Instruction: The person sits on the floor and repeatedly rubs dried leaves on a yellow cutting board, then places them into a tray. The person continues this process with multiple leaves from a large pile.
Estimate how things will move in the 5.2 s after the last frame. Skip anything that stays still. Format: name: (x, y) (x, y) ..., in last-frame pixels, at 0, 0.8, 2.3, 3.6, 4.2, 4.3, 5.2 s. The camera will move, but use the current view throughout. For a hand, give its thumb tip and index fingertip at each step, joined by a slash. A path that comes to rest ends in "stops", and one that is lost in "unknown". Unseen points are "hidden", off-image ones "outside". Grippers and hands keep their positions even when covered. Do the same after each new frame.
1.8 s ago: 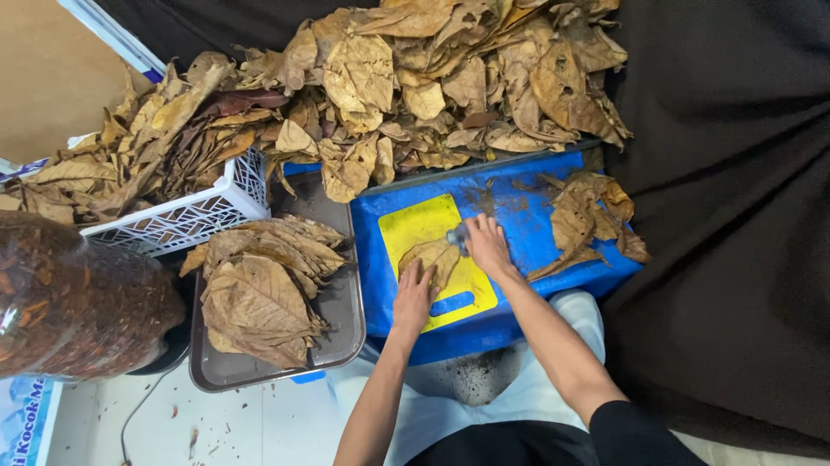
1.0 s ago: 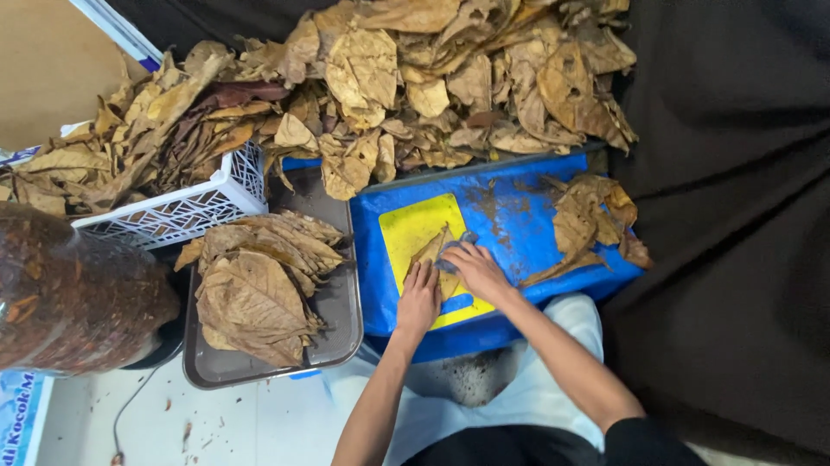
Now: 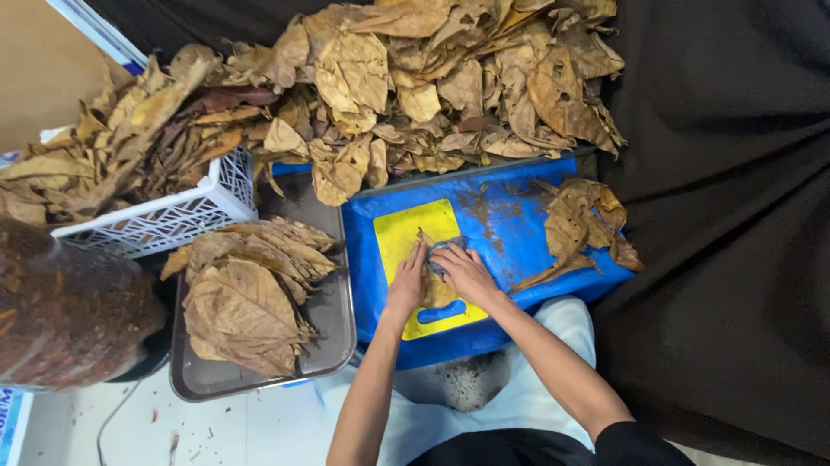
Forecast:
grey wiping cloth: (444, 255) (453, 232) (443, 275) (489, 248) (489, 248) (489, 248) (437, 251)
oval dried leaf: (432, 272) (429, 262) (428, 258) (422, 250) (420, 265) (422, 264) (425, 252)
left hand: (426, 281)/(425, 243) (428, 265)/(416, 246) (413, 268)/(414, 242) (408, 236)/(413, 232) (395, 271)/(389, 251) (423, 272)/(421, 255) (438, 279)/(428, 267)
right hand: (444, 277)/(432, 260) (451, 240)/(449, 217) (447, 295)/(430, 278) (433, 240)/(427, 233) (435, 257)/(437, 252) (432, 260)/(437, 250) (437, 268)/(428, 246)

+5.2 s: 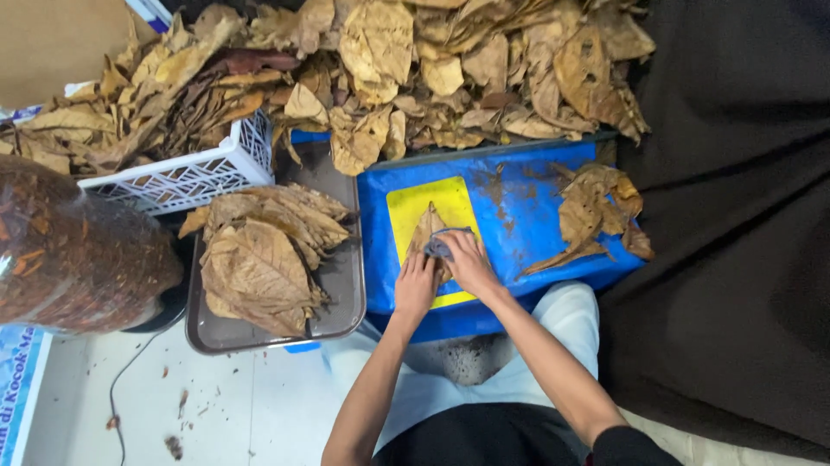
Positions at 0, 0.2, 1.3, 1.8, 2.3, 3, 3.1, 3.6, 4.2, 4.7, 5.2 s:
grey wiping cloth: (445, 243) (451, 252) (430, 220) (423, 245) (414, 237) (433, 243) (432, 249) (442, 266) (489, 229) (445, 244) (493, 230)
oval dried leaf: (432, 243) (431, 238) (429, 252) (426, 237) (431, 251) (432, 260) (432, 265) (433, 271) (444, 251) (432, 249) (446, 243)
left hand: (443, 271)/(434, 258) (438, 274)/(433, 249) (435, 277)/(432, 252) (429, 283)/(435, 268) (433, 287)/(439, 262) (432, 278)/(420, 254) (429, 266)/(413, 243) (422, 253)/(422, 226) (432, 255)/(428, 233) (426, 257)/(424, 230) (434, 258)/(430, 238)
right hand: (444, 260)/(436, 237) (442, 274)/(442, 258) (433, 234)/(420, 213) (413, 262)/(411, 243) (427, 248)/(401, 232) (432, 262)/(423, 236) (432, 269)/(421, 243) (450, 286)/(431, 261) (482, 221)/(489, 208) (449, 257)/(436, 245) (486, 232)/(487, 217)

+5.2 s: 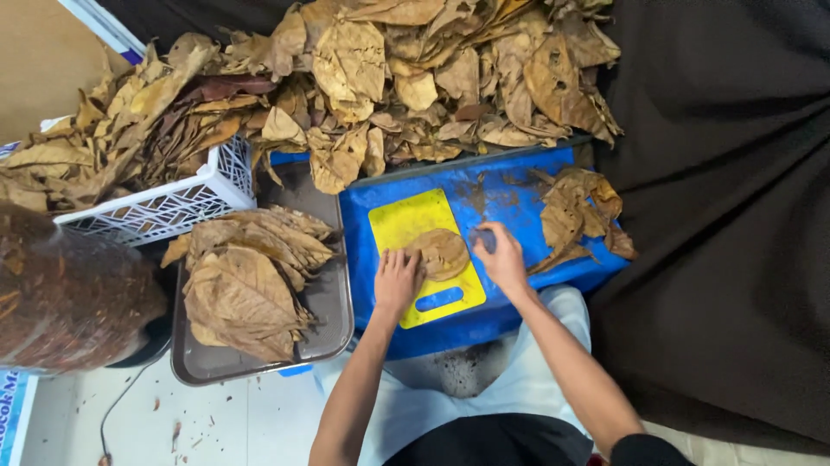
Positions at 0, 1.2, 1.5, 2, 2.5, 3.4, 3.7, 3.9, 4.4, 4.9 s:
grey wiping cloth: (482, 239) (432, 262) (462, 260) (455, 226) (449, 239) (508, 238) stops
oval dried leaf: (437, 255) (435, 245) (431, 245) (426, 250) (426, 253) (430, 246) (420, 254) (375, 235) (245, 289) (257, 279)
left hand: (425, 271)/(420, 251) (419, 272)/(420, 253) (419, 270)/(418, 251) (428, 275)/(445, 249) (429, 280)/(444, 258) (419, 276)/(422, 245) (425, 259)/(386, 229) (391, 247)/(375, 239) (252, 316)/(218, 323) (283, 304)/(269, 272)
right hand: (476, 242)/(476, 227) (428, 276)/(418, 269) (460, 268)/(454, 261) (452, 228)/(443, 220) (453, 250)/(439, 247) (447, 246)/(458, 230) (436, 241)/(430, 233) (413, 230)/(416, 209) (292, 290)/(293, 278) (297, 322)/(279, 304)

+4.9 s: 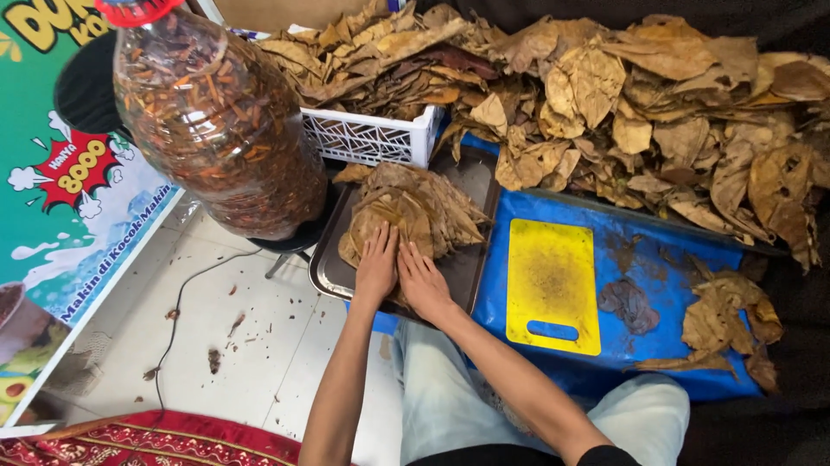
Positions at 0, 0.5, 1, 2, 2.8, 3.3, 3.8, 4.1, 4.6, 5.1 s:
grey wiping cloth: (628, 304) (628, 304) (628, 304) (628, 304) (628, 304) (656, 320) (593, 290) (592, 304) (589, 274) (592, 260)
oval dried leaf: (390, 228) (389, 229) (395, 228) (406, 248) stops
small crumpled dried leaf: (525, 166) (525, 166) (525, 166) (540, 174) (573, 291) (580, 291) (581, 289) (583, 284) (572, 286) (571, 288)
left hand: (392, 260)/(396, 227) (391, 255)/(395, 224) (409, 249)/(411, 232) (525, 178)/(528, 176) (563, 290)/(553, 268) (578, 324)/(580, 304) (581, 325)/(581, 311) (579, 328)/(578, 315) (574, 327)/(575, 314) (571, 332)/(574, 313)
right hand: (402, 283)/(396, 258) (412, 305)/(407, 277) (542, 240)/(538, 226) (584, 187)/(571, 164) (580, 304)/(583, 314) (623, 308)/(642, 288) (592, 300)/(589, 283) (592, 314)/(584, 302) (593, 275)/(586, 263) (598, 260)/(596, 246)

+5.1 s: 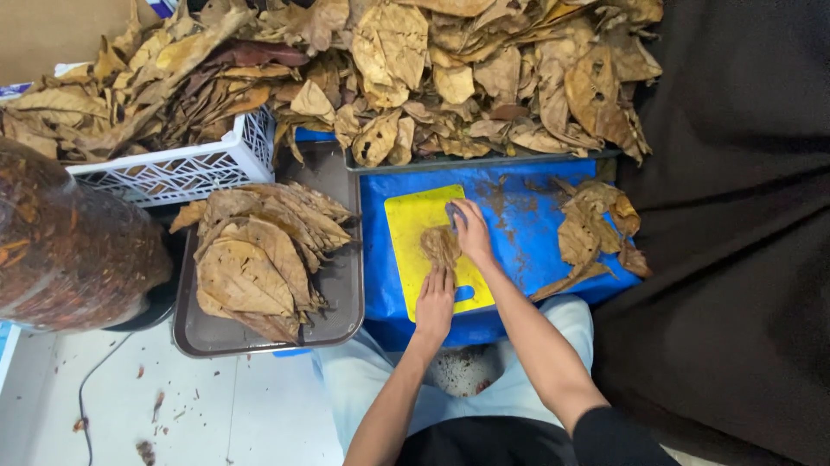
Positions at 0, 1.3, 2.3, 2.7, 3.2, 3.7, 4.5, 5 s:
grey wiping cloth: (455, 214) (435, 215) (445, 266) (450, 263) (457, 259) (454, 247) (443, 256) (429, 251)
left hand: (452, 287)/(449, 270) (456, 292)/(456, 276) (436, 243)/(440, 229) (448, 253)/(448, 245) (439, 261)/(444, 238) (444, 267)/(435, 227) (427, 274)/(427, 235) (452, 294)/(449, 273)
right hand: (456, 213)/(451, 201) (437, 219)/(426, 206) (437, 275)/(430, 260) (442, 283)/(446, 283) (454, 266)/(453, 247) (446, 260)/(443, 244) (442, 273)/(435, 261) (429, 256)/(428, 252)

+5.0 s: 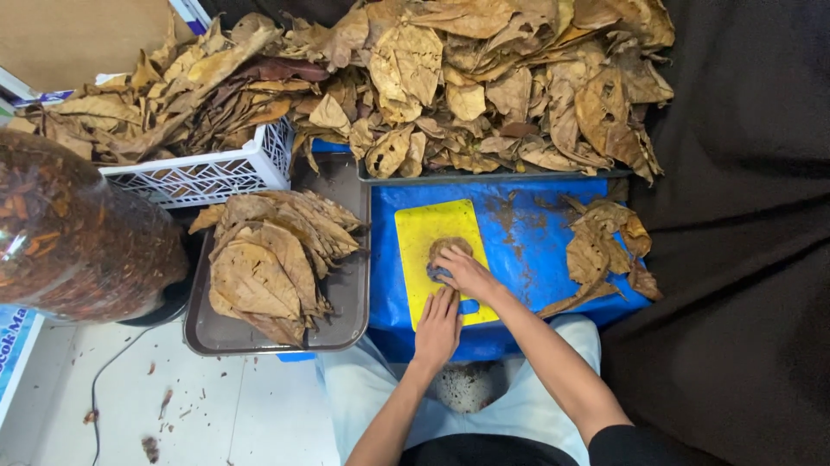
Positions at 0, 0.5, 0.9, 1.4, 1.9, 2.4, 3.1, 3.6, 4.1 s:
grey wiping cloth: (440, 269) (441, 251) (466, 236) (457, 281) (444, 245) (463, 284) (459, 259) (500, 272) (508, 268)
small crumpled dried leaf: (449, 259) (448, 269) (449, 268) (456, 272) (449, 276) (455, 271) (446, 285) (452, 274) (459, 266)
left hand: (461, 314)/(459, 292) (464, 307)/(459, 297) (463, 304)/(450, 279) (460, 312)/(445, 265) (468, 311)/(441, 265) (463, 310)/(449, 270) (467, 319)/(459, 277) (459, 285)/(454, 276) (467, 279)/(460, 270)
right hand: (439, 274)/(438, 270) (440, 256)/(442, 250) (461, 237)/(464, 228) (453, 293)/(450, 283) (443, 253)/(441, 240) (459, 298)/(455, 286) (464, 266)/(449, 251) (491, 280)/(496, 260) (502, 281)/(500, 267)

